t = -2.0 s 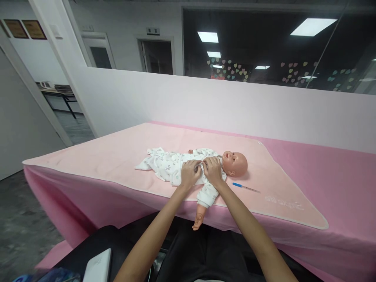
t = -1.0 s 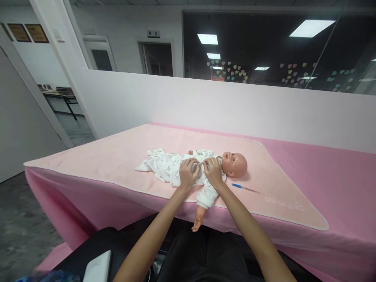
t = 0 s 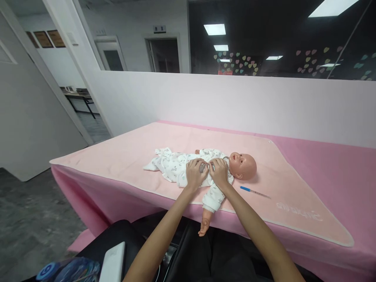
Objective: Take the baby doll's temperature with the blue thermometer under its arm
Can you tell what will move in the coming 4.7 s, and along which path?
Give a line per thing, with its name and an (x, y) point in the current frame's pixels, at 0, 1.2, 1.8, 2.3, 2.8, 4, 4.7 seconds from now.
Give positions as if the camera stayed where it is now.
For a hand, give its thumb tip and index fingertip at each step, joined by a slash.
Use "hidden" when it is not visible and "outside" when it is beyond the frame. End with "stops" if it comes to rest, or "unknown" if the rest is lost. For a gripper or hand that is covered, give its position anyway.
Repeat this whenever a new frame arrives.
left hand: (206, 166)/(206, 165) (206, 168)/(206, 167) (194, 167)/(197, 164) (187, 166)/(195, 162) (193, 168)/(195, 164) (194, 170)/(195, 167) (195, 168)/(194, 168)
right hand: (209, 163)/(209, 166) (210, 164)/(210, 166) (209, 164)/(206, 164) (195, 167)/(195, 168) stops

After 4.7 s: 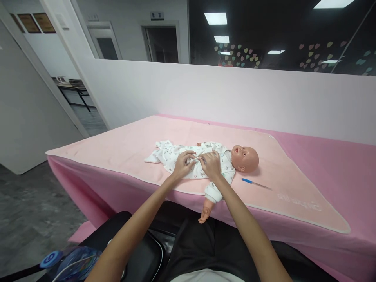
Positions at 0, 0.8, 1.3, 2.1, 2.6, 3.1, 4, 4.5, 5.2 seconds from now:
blue-tipped thermometer: (256, 183) (256, 183) (256, 183) (256, 183) (265, 176) (260, 182) stops
left hand: (197, 161)/(196, 160) (184, 151)/(183, 154) (185, 144)/(186, 144) (186, 154)/(186, 159) stops
right hand: (199, 158)/(199, 160) (204, 156)/(201, 157) (205, 157)/(202, 158) (267, 192)/(265, 189) (273, 174)/(272, 177) (262, 174)/(263, 179) (260, 178)/(261, 184) (257, 180)/(259, 187) (255, 183)/(258, 188)

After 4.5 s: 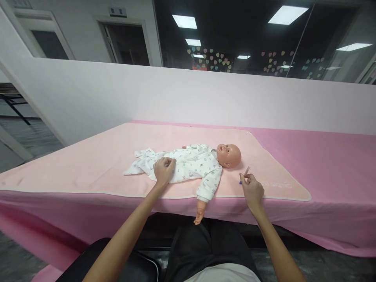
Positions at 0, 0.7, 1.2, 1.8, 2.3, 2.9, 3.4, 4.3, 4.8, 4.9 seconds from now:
blue-tipped thermometer: (244, 175) (245, 175) (244, 162) (239, 161) (250, 161) (266, 142) (251, 151) (266, 152) (263, 149) (249, 157)
right hand: (242, 173)/(244, 179) (240, 176)/(244, 180) (243, 157)/(238, 162) (243, 145)/(239, 160) (245, 153)/(243, 163) (262, 138)/(258, 145) (248, 149)/(247, 154) (255, 149)/(249, 153) (251, 147)/(245, 150) (248, 150)/(243, 153)

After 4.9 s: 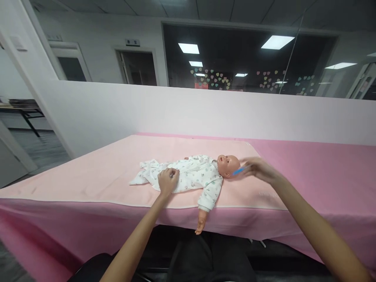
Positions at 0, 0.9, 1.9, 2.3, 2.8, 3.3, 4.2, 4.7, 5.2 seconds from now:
blue-tipped thermometer: (246, 168) (247, 167) (247, 165) (243, 171) (239, 191) stops
left hand: (177, 171)/(177, 177) (177, 171)/(177, 177) (178, 172)/(177, 177) (178, 172)/(177, 177) (204, 162)/(203, 165) (212, 169)/(212, 166) (207, 167)/(207, 168) stops
right hand: (245, 161)/(241, 164) (238, 167)/(234, 172) (240, 167)/(239, 168) (242, 169)/(239, 172) (237, 199)/(232, 190) (227, 181)/(221, 178) (211, 168)/(208, 159) (212, 167)/(209, 161) (212, 166)/(210, 162)

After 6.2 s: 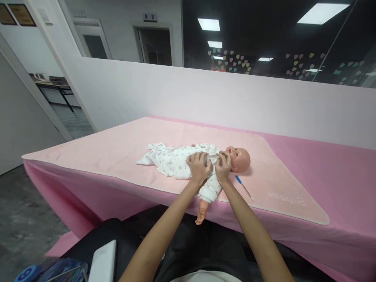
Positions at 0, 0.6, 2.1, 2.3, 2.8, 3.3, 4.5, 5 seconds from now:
left hand: (209, 159)/(208, 155) (204, 160)/(205, 160) (201, 158)/(203, 159) (201, 158)/(202, 159) (189, 159)/(191, 160) (191, 161)/(193, 162) (190, 154)/(194, 152) (205, 155)/(204, 158)
right hand: (222, 159)/(215, 155) (207, 161)/(204, 159) (204, 160)/(203, 161) (204, 160)/(204, 161) (208, 158)/(206, 159) (195, 161)/(193, 161) (250, 197)/(250, 194) (253, 195)/(251, 196)

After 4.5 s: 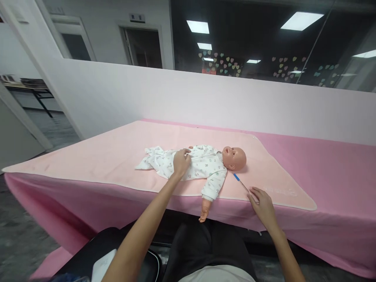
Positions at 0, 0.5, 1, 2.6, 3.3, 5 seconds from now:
blue-tipped thermometer: (243, 185) (244, 184) (234, 165) hidden hidden hidden
left hand: (189, 156)/(193, 154) (204, 156)/(203, 158) unknown
right hand: (248, 192)/(248, 190) (251, 190)/(249, 191) (244, 171)/(240, 171) (210, 152)/(212, 148) (223, 152)/(221, 154) (241, 147)/(237, 150)

